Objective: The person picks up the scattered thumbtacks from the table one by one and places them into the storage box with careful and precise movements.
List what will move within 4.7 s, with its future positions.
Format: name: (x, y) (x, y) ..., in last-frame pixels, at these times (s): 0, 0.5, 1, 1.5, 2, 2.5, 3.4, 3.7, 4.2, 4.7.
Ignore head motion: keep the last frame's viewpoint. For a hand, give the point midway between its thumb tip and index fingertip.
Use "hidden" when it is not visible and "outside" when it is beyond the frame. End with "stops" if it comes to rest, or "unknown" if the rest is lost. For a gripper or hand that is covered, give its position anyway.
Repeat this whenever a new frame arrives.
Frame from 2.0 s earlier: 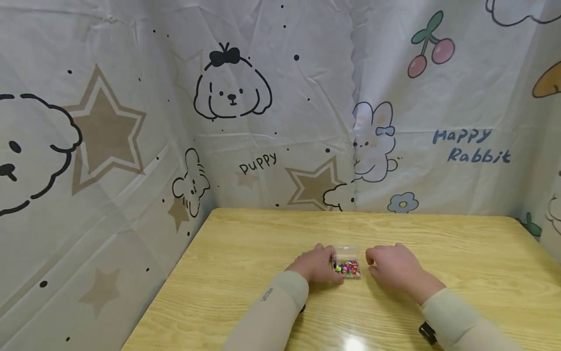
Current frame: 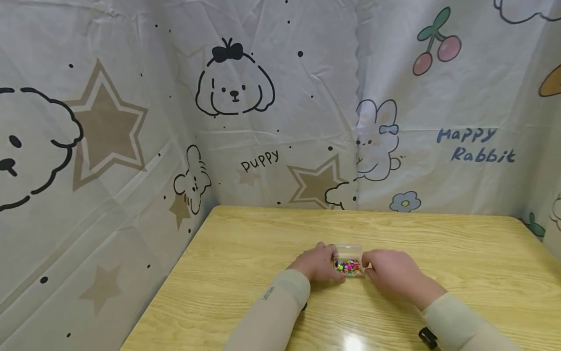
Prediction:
right hand: (357, 267) (381, 270) (379, 274) (367, 268) (351, 264) (362, 264) (373, 270) (360, 266) (350, 266) (365, 267)

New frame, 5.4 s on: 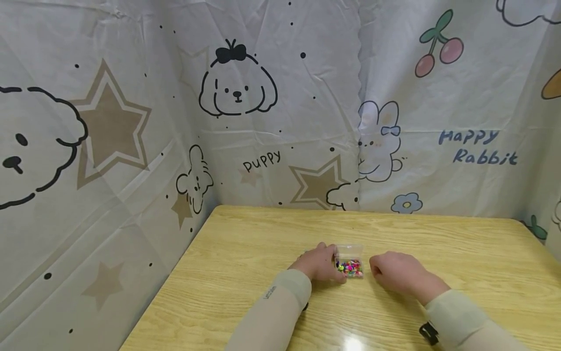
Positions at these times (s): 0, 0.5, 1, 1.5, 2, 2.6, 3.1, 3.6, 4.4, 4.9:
left hand: (334, 266) (332, 268) (333, 268) (334, 266) (333, 265) (300, 250) (301, 252) (312, 257) (327, 258) (312, 246)
right hand: (368, 271) (348, 265) (349, 265) stops

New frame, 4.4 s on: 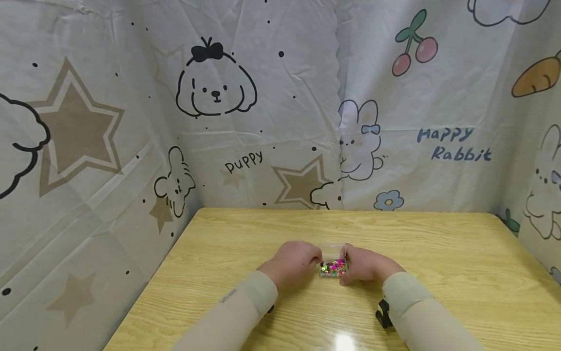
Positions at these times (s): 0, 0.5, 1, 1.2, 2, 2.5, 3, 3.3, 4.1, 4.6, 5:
left hand: (311, 258) (296, 246) (296, 250) (303, 254) (318, 265) (293, 241) (286, 244) (286, 245) (309, 259) (315, 263) (300, 251)

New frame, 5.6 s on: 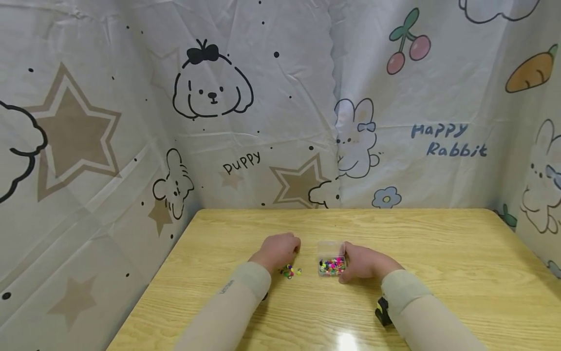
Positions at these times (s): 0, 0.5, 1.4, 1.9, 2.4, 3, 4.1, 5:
left hand: (288, 248) (292, 252) (314, 263) (304, 249) (279, 250) (276, 254) (316, 264) (303, 253)

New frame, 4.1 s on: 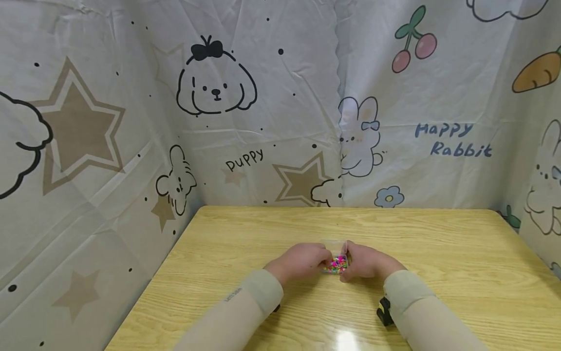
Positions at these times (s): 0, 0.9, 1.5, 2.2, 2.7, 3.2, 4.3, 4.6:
left hand: (318, 262) (305, 251) (281, 249) (283, 248) (308, 257) (317, 262) (285, 251) (285, 250)

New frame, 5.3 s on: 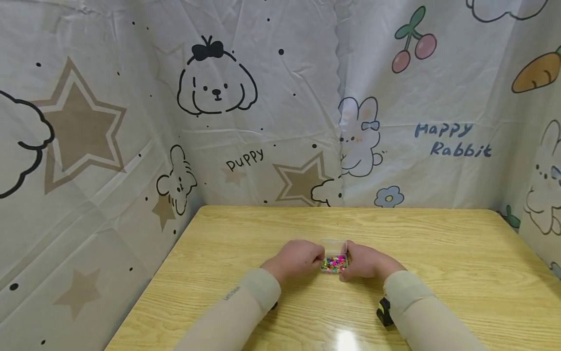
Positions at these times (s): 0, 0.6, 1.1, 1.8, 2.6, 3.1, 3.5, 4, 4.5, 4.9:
left hand: (312, 257) (315, 261) (303, 250) (282, 251) (299, 251) (318, 260) (321, 261) (302, 248) (277, 253) (275, 254)

